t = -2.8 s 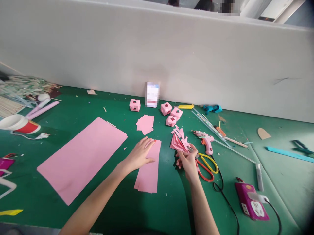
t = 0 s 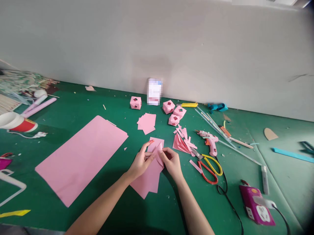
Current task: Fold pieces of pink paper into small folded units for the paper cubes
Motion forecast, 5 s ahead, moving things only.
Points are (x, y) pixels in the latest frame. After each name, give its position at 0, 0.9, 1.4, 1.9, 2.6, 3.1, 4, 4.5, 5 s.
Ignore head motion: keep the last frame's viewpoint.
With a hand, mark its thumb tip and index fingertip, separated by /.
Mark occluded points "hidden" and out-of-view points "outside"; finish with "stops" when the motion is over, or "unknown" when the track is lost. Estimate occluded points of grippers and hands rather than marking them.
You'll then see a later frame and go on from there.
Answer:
pink paper strip: (147, 174) (149, 176) (150, 178) (151, 179) (150, 180) (148, 181) (150, 177) (148, 178) (149, 184)
left hand: (156, 154)/(153, 142) (159, 157)/(155, 144) (159, 160)/(155, 146) (159, 162)/(158, 148) (159, 161)/(157, 148) (159, 160)/(156, 146) (157, 156)/(154, 147) (158, 158)/(154, 146) (151, 151)/(146, 140)
right hand: (159, 150)/(158, 154) (161, 149)/(160, 153) (163, 147)/(161, 150) (165, 147)/(162, 149) (166, 147)/(163, 150) (166, 146)/(163, 149) (163, 148)/(161, 152) (162, 149)/(162, 156) (151, 156)/(151, 161)

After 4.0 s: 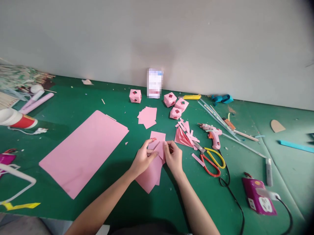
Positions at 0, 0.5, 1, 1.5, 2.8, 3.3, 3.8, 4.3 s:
pink paper strip: (152, 170) (150, 171) (151, 177) (153, 172) (155, 170) (153, 168) (152, 167) (151, 166)
left hand: (159, 151)/(155, 141) (159, 152)/(155, 141) (153, 146)/(147, 135) (149, 140)/(144, 133) (153, 144)/(146, 133) (154, 146)/(148, 133) (153, 145)/(148, 132) (152, 144)/(146, 132)
right hand: (165, 142)/(163, 146) (163, 143)/(164, 150) (153, 150)/(153, 155) (153, 150)/(155, 156) (156, 150)/(157, 155) (155, 150)/(157, 156) (156, 150)/(158, 157) (157, 151)/(158, 158)

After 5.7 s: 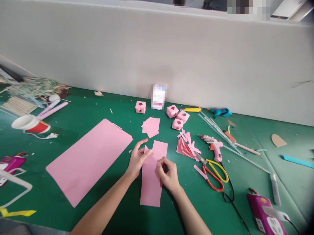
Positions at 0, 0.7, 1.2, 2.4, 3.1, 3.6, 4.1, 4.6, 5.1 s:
pink paper strip: (151, 178) (153, 180) (154, 179) (147, 167) (150, 166) (147, 152) (143, 154) (148, 142) (148, 141)
left hand: (152, 149)/(147, 140) (148, 146)/(145, 138) (147, 145)/(142, 138) (150, 148)/(142, 137) (152, 151)/(147, 136) (153, 143)/(156, 129) (151, 138)/(151, 121) (153, 133)/(147, 116) (153, 130)/(146, 117)
right hand: (158, 164)/(159, 170) (158, 165)/(162, 172) (159, 163)/(162, 171) (160, 158)/(158, 155) (159, 156)/(157, 153) (168, 176)/(160, 161) (162, 145)/(149, 133) (159, 133)/(159, 136) (159, 132)/(158, 135)

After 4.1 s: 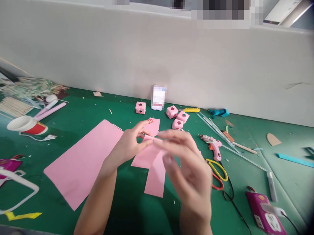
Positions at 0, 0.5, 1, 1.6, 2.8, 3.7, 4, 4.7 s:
pink paper strip: (146, 154) (151, 143) (151, 142) (151, 143) (152, 141) (154, 143) (154, 143) (155, 139)
left hand: (154, 138)/(153, 121) (156, 134)/(150, 116) (155, 130)/(148, 117) (156, 130)/(149, 119) (148, 131)/(144, 122) (153, 132)/(146, 121) (154, 132)/(147, 122) (152, 131)/(144, 119)
right hand: (167, 145)/(154, 133) (162, 134)/(161, 136) (162, 132)/(160, 135) (160, 132)/(159, 134) (160, 133)/(158, 133) (159, 134)/(157, 132) (159, 133)/(158, 133) (161, 131)/(160, 132)

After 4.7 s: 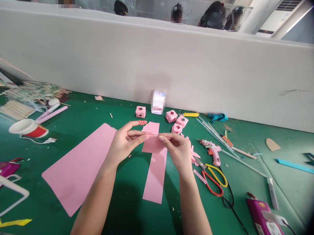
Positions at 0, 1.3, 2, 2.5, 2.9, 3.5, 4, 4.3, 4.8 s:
pink paper strip: (154, 144) (150, 151) (151, 150) (150, 150) (152, 148) (149, 152) (154, 148) stops
left hand: (150, 135)/(143, 123) (149, 135)/(142, 125) (153, 138)/(145, 126) (151, 138)/(145, 125) (153, 139)/(148, 126) (152, 142)/(150, 127) (151, 143)/(148, 125) stops
right hand: (159, 136)/(158, 136) (158, 138)/(157, 139) (157, 139)/(156, 140) (155, 140)/(154, 140) (155, 141)/(155, 142) (158, 138)/(157, 140) (170, 132)/(170, 132) (170, 132)/(169, 132) (161, 135)/(160, 136)

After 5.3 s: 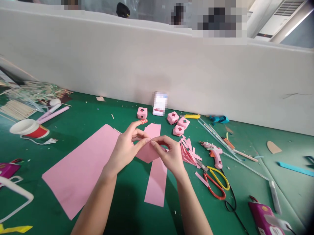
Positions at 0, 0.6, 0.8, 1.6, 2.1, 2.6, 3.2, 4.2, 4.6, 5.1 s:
pink paper strip: (149, 151) (149, 148) (149, 152) (148, 150) (150, 148) (165, 145) (157, 148) (156, 148) (160, 148) (160, 134)
left hand: (151, 137)/(148, 122) (154, 139)/(150, 123) (154, 140)/(150, 124) (151, 141)/(148, 125) (152, 144)/(155, 131) (138, 136)/(142, 125) (153, 141)/(152, 132) (148, 141)/(144, 122) (134, 133)/(129, 115) (145, 134)/(137, 116)
right hand: (152, 142)/(151, 142) (154, 143)/(153, 145) (158, 144)/(157, 146) (160, 145)/(157, 145) (156, 146)/(154, 148) (176, 141)/(173, 143) (166, 144)/(162, 142) (167, 142)/(164, 144) (174, 139)/(172, 140) (175, 136)/(174, 129)

